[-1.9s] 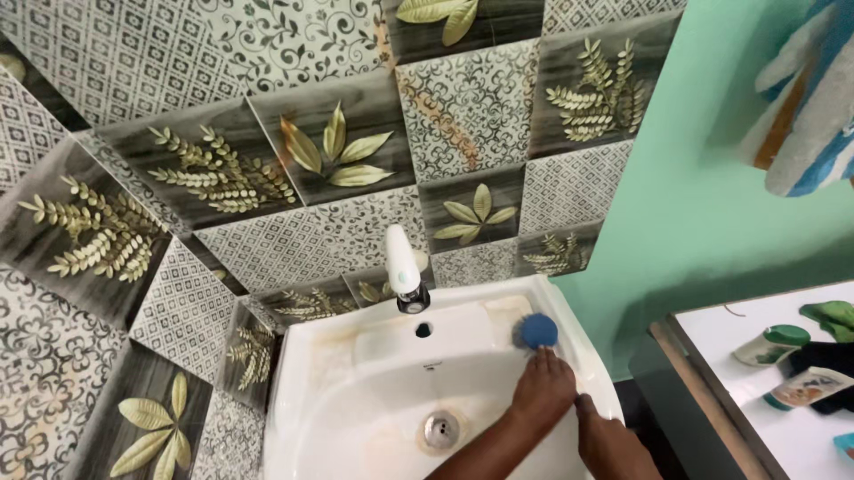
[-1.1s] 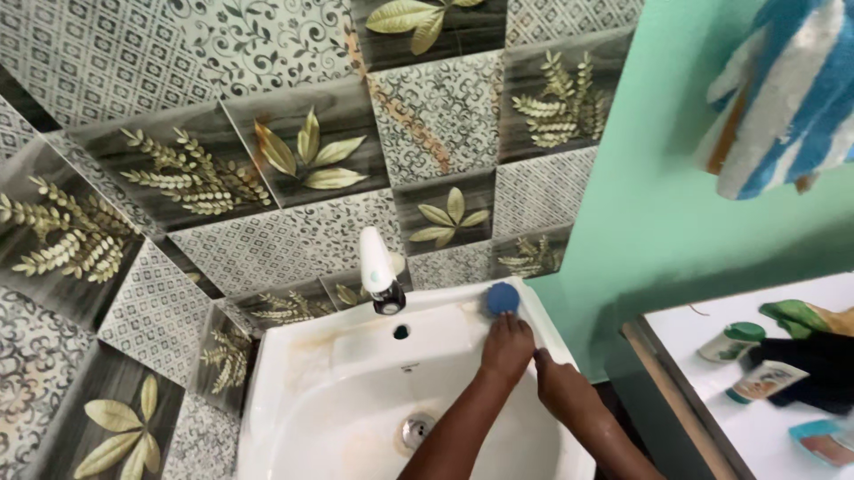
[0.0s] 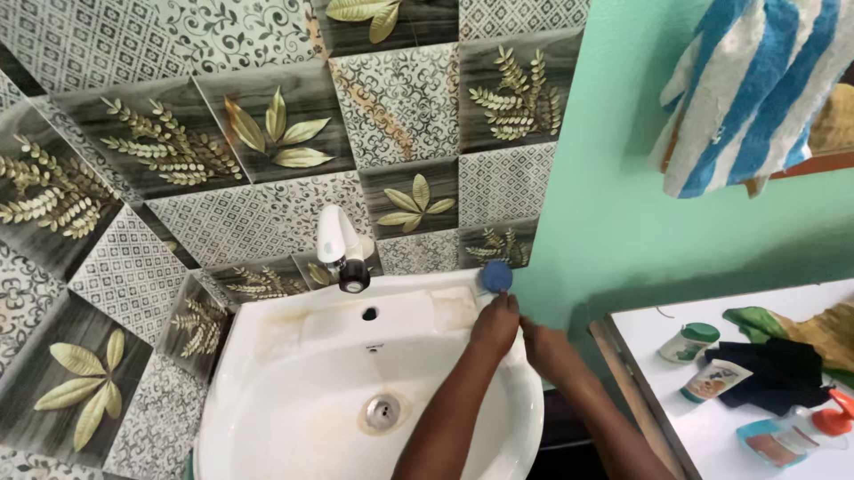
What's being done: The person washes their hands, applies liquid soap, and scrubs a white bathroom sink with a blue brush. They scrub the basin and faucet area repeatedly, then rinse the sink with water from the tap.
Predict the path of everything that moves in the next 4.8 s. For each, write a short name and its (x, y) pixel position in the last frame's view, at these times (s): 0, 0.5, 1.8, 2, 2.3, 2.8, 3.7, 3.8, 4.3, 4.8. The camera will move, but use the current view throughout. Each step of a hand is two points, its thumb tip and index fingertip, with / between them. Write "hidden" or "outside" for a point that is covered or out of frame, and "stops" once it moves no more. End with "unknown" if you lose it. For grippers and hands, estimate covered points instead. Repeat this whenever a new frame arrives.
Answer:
blue scrub brush: (496, 279) (503, 301) outside outside (488, 372) (518, 425) (551, 434) (544, 454) outside outside
left hand: (512, 311)/(511, 297) (517, 338)/(519, 335) outside outside (506, 419)/(504, 394) (541, 464)/(537, 454) (562, 474)/(567, 464) outside outside outside
right hand: (527, 328)/(516, 314) (544, 358)/(534, 345) outside outside outside/(515, 443) outside outside outside outside outside

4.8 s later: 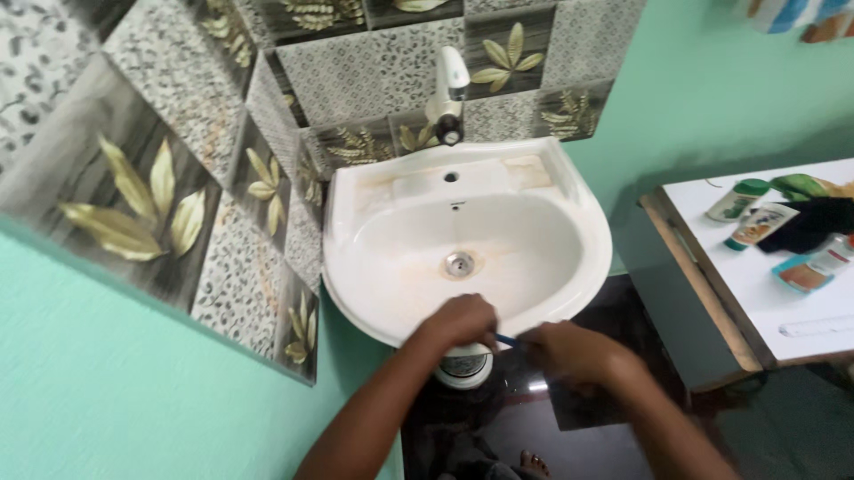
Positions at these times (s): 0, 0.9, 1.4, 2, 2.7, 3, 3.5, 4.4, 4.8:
blue scrub brush: (507, 340) (420, 309) (374, 281) (330, 256) (411, 260) (457, 281) (460, 282) (414, 258) (449, 277)
left hand: (492, 354)/(486, 338) (460, 330)/(454, 334) (405, 301)/(407, 302) (366, 277)/(365, 274) (456, 283)/(452, 272) (496, 301)/(491, 294) (503, 291)/(503, 289) (462, 278)/(460, 278) (488, 276)/(490, 278)
right hand: (519, 350)/(508, 344) (495, 327)/(484, 324) (436, 304)/(426, 297) (395, 293)/(379, 279) (460, 271)/(458, 278) (492, 291)/(498, 299) (520, 280)/(526, 286) (469, 271)/(460, 271) (493, 266)/(501, 275)

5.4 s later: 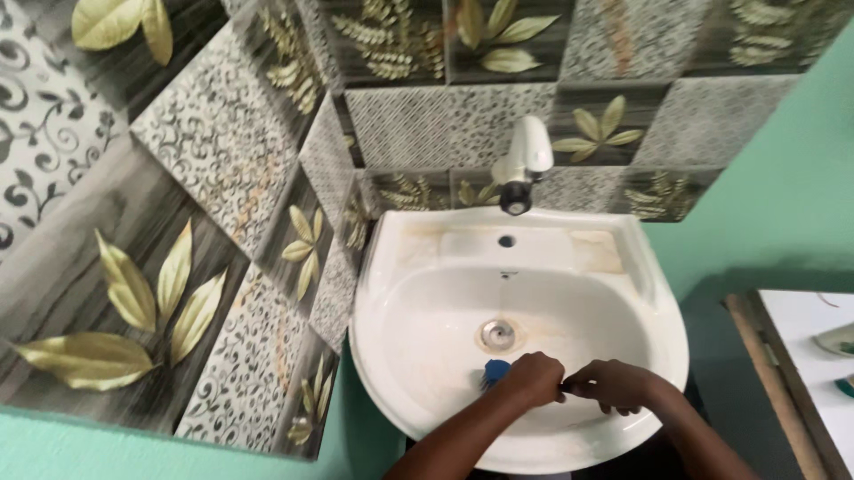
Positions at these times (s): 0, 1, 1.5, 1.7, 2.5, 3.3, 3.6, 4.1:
blue scrub brush: (496, 372) (534, 321) (534, 321) (534, 321) (534, 321) (534, 321) (534, 321) hidden
left hand: (559, 405)/(550, 389) (528, 201)/(509, 196) (506, 251)/(487, 244) (434, 341)/(414, 329) (464, 329)/(460, 291) (445, 271)/(410, 253) (452, 280)/(437, 255) (400, 318)/(374, 287)
right hand: (578, 387)/(571, 389) (511, 256)/(498, 262) (504, 256)/(501, 256) (512, 268)/(510, 263) (524, 264)/(522, 260) (499, 247)/(492, 244) (518, 260)/(519, 255) (468, 253)/(470, 245)

